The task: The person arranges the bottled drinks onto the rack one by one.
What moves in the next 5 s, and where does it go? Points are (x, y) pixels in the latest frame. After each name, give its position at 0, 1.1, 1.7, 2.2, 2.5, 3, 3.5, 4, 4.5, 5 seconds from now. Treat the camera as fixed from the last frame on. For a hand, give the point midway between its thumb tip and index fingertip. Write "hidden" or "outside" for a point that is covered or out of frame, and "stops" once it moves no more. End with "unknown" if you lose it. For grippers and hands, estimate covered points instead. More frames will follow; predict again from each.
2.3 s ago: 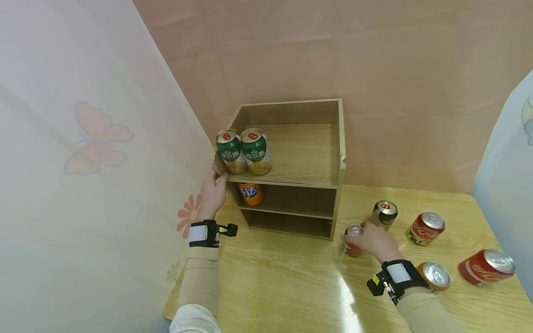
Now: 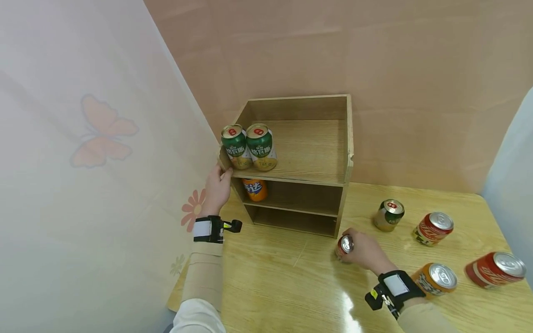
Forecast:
red Coca-Cola can: (345, 247) (310, 229) (309, 224) (307, 221) (306, 220) (303, 219) stops
right hand: (348, 251) (316, 233) (317, 226) (314, 222) (312, 221) (307, 218) (304, 217) (312, 218) (322, 222) (359, 179)

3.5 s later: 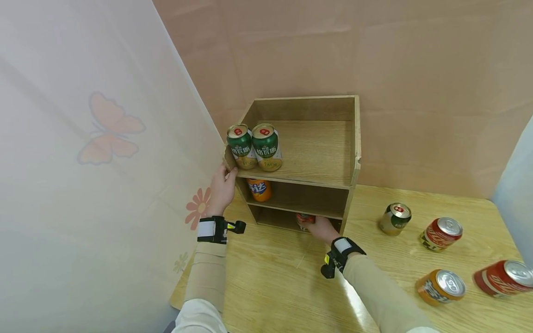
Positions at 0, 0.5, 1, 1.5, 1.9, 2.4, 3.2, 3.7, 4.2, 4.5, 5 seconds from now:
left hand: (237, 165) (238, 166) (237, 165) (237, 163) (237, 164) (236, 170) (265, 214) (297, 228) (309, 222) stops
right hand: (308, 219) (317, 220) (326, 224) (366, 181) (357, 163) stops

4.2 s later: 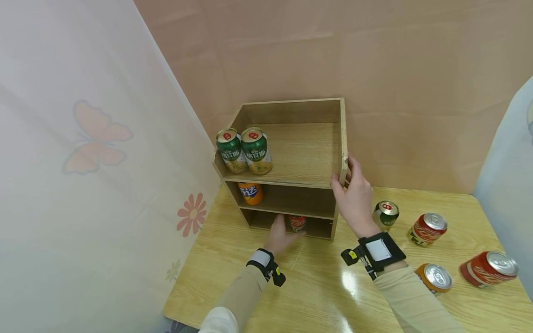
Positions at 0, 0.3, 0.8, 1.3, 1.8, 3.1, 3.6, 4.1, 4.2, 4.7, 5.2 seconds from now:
red Coca-Cola can: (297, 223) (297, 222) (295, 220) (273, 218) (262, 217) stops
left hand: (301, 223) (304, 221) (302, 222) (278, 216) (266, 211) (243, 215) (225, 183) (225, 170) stops
right hand: (347, 164) (347, 164) (347, 164) (347, 164) (347, 164) (347, 166) (347, 166) (347, 166) (346, 165) (344, 169) (392, 201)

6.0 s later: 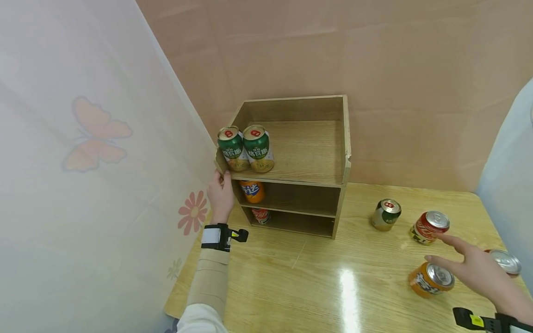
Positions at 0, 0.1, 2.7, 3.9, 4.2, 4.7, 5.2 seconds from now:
orange Fanta can: (431, 278) (431, 278) hidden (412, 276) (384, 264) (358, 248) (333, 238)

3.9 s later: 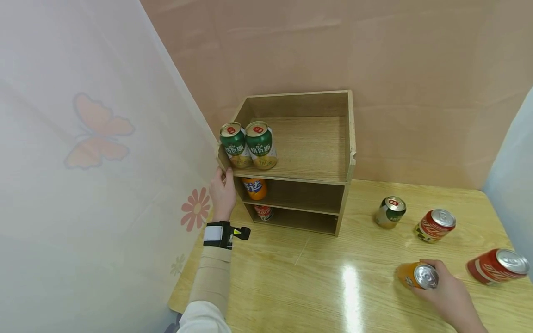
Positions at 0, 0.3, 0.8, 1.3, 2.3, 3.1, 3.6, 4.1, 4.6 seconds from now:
orange Fanta can: (417, 276) (389, 264) (362, 247) (337, 236) (303, 211) (293, 201) (288, 197) (286, 192) (283, 190)
right hand: (424, 279) (396, 268) (368, 250) (343, 240) (307, 216) (297, 205) (293, 200) (290, 195) (288, 186)

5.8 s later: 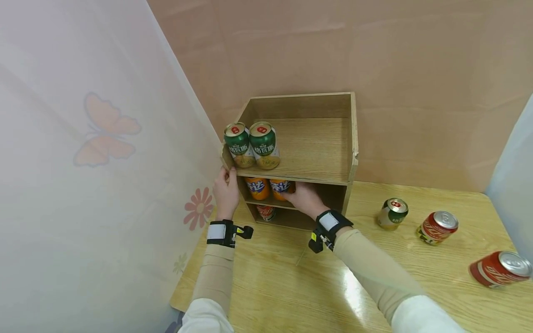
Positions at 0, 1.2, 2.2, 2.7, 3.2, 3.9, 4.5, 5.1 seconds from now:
right hand: (288, 182) (284, 186) (299, 200) (333, 219) (386, 207) (407, 186) (394, 204) (397, 209)

